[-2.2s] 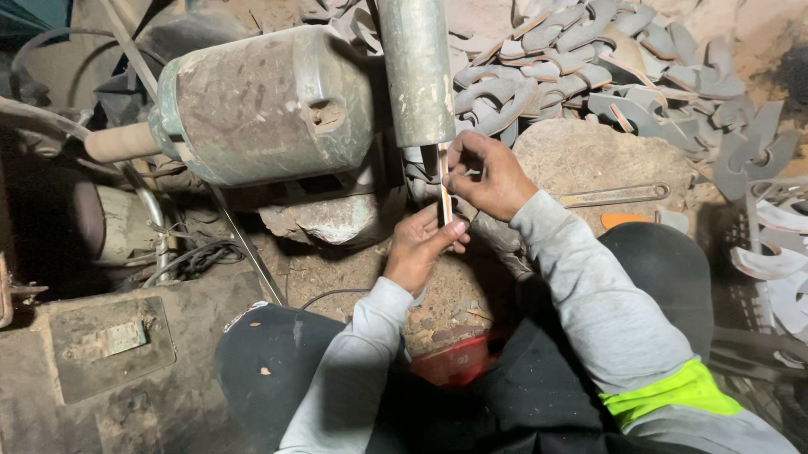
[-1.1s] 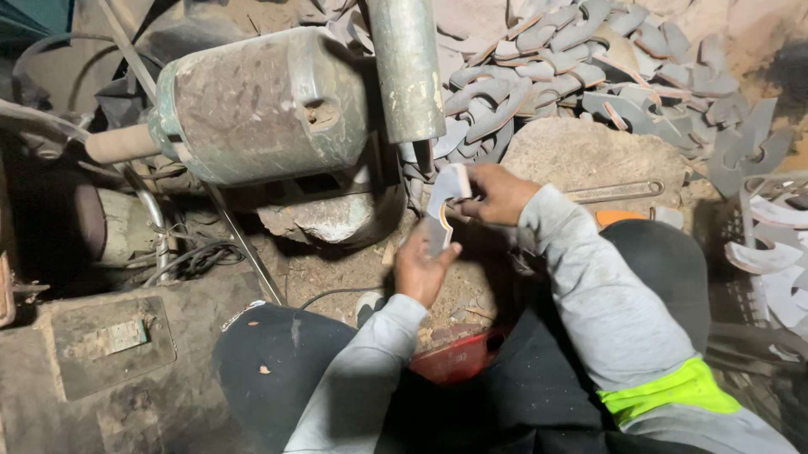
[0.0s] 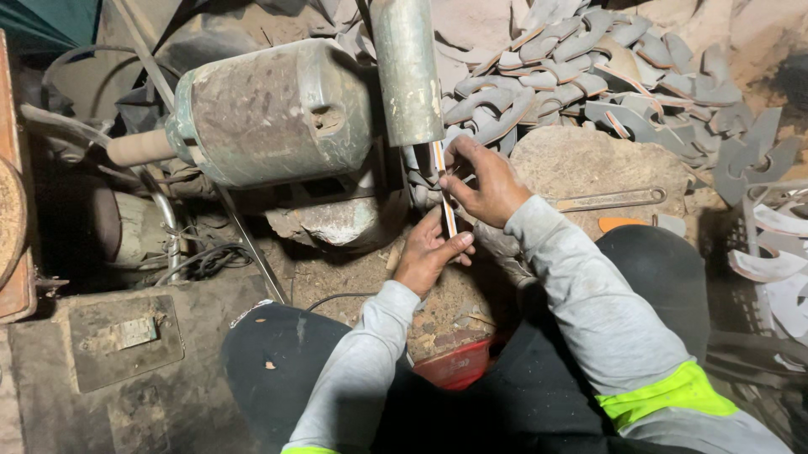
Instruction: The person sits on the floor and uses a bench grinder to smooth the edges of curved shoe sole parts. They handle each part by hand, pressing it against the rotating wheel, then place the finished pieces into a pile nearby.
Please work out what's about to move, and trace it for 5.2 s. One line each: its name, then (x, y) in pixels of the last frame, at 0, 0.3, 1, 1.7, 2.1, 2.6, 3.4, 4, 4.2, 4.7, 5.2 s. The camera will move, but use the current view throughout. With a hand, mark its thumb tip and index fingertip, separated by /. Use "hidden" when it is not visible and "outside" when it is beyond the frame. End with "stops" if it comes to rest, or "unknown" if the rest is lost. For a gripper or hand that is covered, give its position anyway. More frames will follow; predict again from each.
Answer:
curved grey sole piece with orange edge stripe: (444, 192) (436, 223) (417, 276) (411, 266) (445, 251) (480, 169) (460, 172) (461, 176) (460, 174) (472, 190) (472, 171)
left hand: (468, 238)/(465, 210) (458, 272)/(435, 232) (244, 446)/(220, 440) (198, 394)/(181, 388) (441, 263)/(426, 232) (460, 222)/(470, 229) (447, 221)/(457, 224) (449, 229)/(456, 230) (447, 225)/(458, 225) (466, 247)/(467, 240) (530, 212)/(529, 223)
right hand: (445, 181)/(453, 161) (467, 224)/(452, 193) (423, 281)/(435, 267) (407, 274)/(418, 267) (436, 237)/(453, 225) (481, 145)/(479, 149) (456, 147)/(464, 151) (457, 156)/(462, 161) (454, 151)/(466, 158) (467, 175)/(477, 175) (467, 154)/(472, 151)

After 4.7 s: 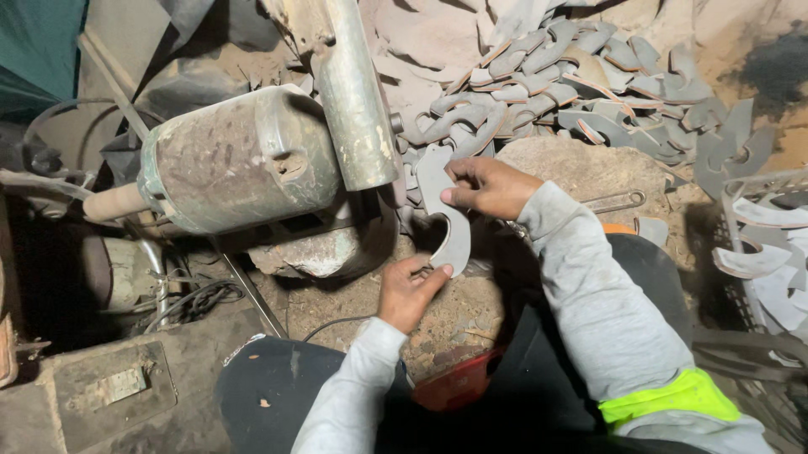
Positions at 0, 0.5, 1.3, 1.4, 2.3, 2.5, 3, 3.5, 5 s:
curved grey sole piece with orange edge stripe: (449, 212) (448, 192) (451, 195) (449, 196) (447, 197) (458, 202) (444, 190) (456, 208) (432, 190)
left hand: (449, 268)/(451, 261) (511, 227)/(512, 237) (476, 240)/(483, 236) (460, 243)/(469, 239) (461, 249)/(425, 212) (480, 251)/(463, 228) (505, 218)/(509, 235) (488, 230)/(480, 232) (432, 228)/(428, 218)
right hand: (443, 197)/(453, 196) (440, 178)/(446, 174) (435, 168)/(435, 157) (432, 165)/(434, 151) (446, 185)/(457, 182) (448, 179)/(451, 162) (429, 176)/(434, 173) (449, 195)/(441, 193) (434, 172)/(426, 162)

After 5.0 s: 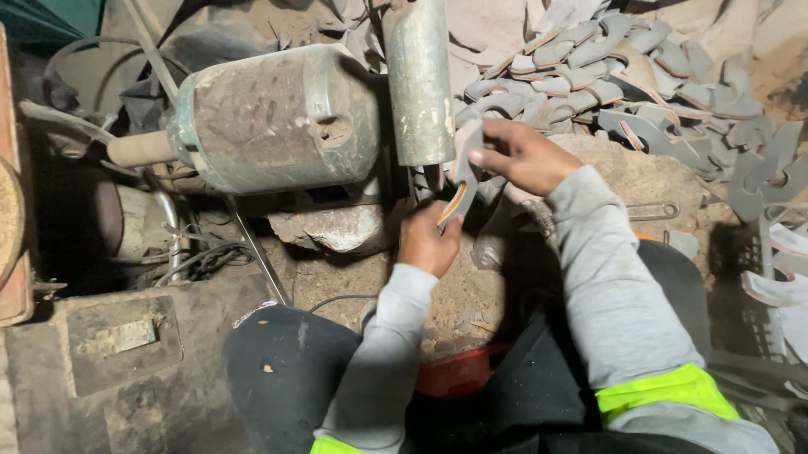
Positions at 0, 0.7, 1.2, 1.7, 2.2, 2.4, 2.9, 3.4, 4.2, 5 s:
curved grey sole piece with orange edge stripe: (463, 177) (471, 187) (467, 178) (469, 208) (466, 183) (466, 168) (466, 196) (466, 219) (481, 201) (469, 174)
left hand: (457, 216)/(453, 205) (505, 229)/(512, 216) (501, 204)/(513, 200) (509, 244)/(519, 240) (504, 209)/(516, 216) (501, 193)/(511, 202) (504, 228)/(517, 228) (499, 258)/(500, 251) (508, 229)/(504, 231) (529, 202)/(535, 211)
right hand: (470, 157)/(461, 147) (474, 154)/(470, 150) (456, 133)/(469, 139) (460, 170)/(468, 168) (456, 148)/(461, 136) (454, 130)/(459, 120) (454, 167)/(460, 147) (472, 196)/(468, 187) (496, 187)/(492, 182) (461, 159)/(473, 155)

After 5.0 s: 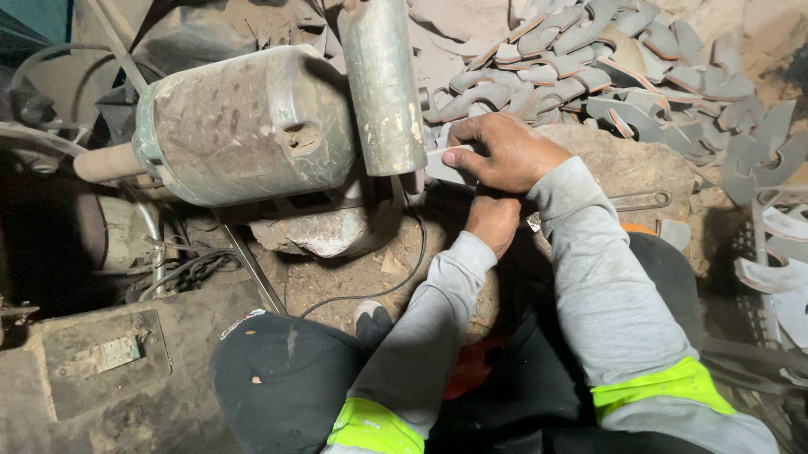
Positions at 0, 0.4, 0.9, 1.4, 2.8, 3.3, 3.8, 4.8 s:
curved grey sole piece with orange edge stripe: (454, 172) (456, 166) (459, 171) (434, 236) (476, 174) (480, 194) (475, 178) (473, 211)
left hand: (518, 196)/(524, 206) (518, 197)/(518, 208) (479, 208)/(480, 208) (430, 232)/(437, 237) (514, 218)/(526, 223) (525, 236)/(527, 238) (521, 225)/(527, 233) (487, 252)/(478, 252)
right hand: (443, 158)/(456, 152) (445, 152)/(457, 146) (447, 141)/(450, 141) (462, 252)/(457, 201) (445, 138)/(450, 144) (455, 162)/(451, 167) (447, 147)/(449, 150) (471, 188)/(463, 195)

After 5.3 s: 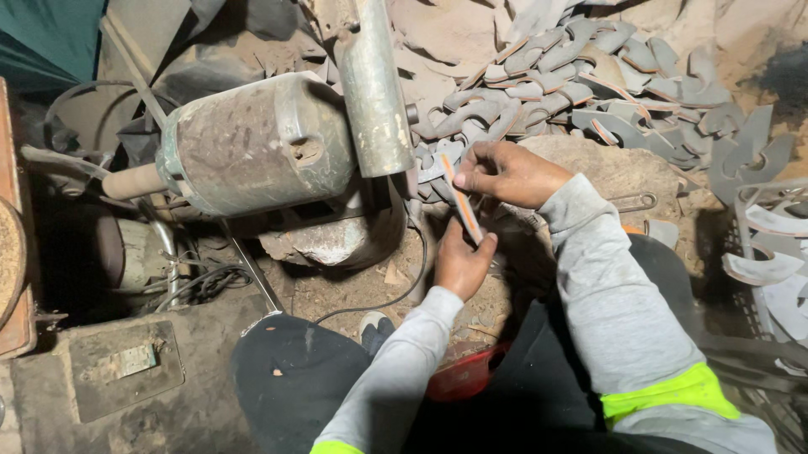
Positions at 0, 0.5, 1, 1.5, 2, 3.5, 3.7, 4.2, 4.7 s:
curved grey sole piece with orange edge stripe: (460, 199) (449, 168) (479, 142) (433, 154) (433, 137) (451, 207) (452, 196) (435, 168) (444, 172)
left hand: (492, 240)/(481, 228) (512, 163)/(529, 143) (528, 143)/(538, 121) (475, 212)/(467, 220) (456, 198)/(459, 204) (458, 246)/(456, 238) (492, 221)/(500, 220) (466, 205)/(473, 204) (512, 202)/(512, 186)
right hand: (459, 179)/(467, 181) (444, 162)/(452, 158) (438, 153)/(448, 143) (436, 159)/(447, 149) (432, 141)/(443, 134) (472, 184)/(464, 176) (447, 163)/(446, 163) (429, 138)/(442, 137) (435, 160)/(447, 150)

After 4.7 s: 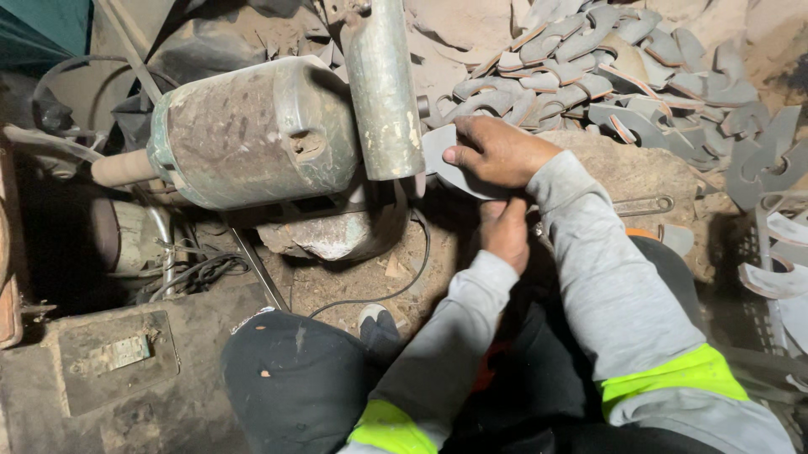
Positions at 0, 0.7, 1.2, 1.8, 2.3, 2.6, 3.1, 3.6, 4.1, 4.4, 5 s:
curved grey sole piece with orange edge stripe: (452, 166) (461, 168) (443, 160) (464, 191) (462, 201) (465, 205) (457, 203) (450, 177) (444, 156) (444, 162) (436, 234)
left hand: (522, 200)/(522, 183) (505, 203)/(508, 216) (479, 203)/(486, 209) (550, 190)/(548, 174) (485, 236)/(478, 234) (465, 253)/(459, 244) (469, 251)/(465, 243) (484, 221)/(490, 227) (475, 197)/(482, 206) (475, 201)/(482, 212) (425, 275)/(435, 283)
right hand: (444, 155)/(456, 143) (462, 150)/(460, 151) (438, 137)/(454, 138) (456, 185)/(447, 179) (474, 192)/(458, 178) (483, 202)/(473, 197) (485, 199)/(480, 187) (450, 167)/(459, 164) (439, 143)/(450, 142) (437, 146)/(449, 145) (485, 235)/(490, 233)

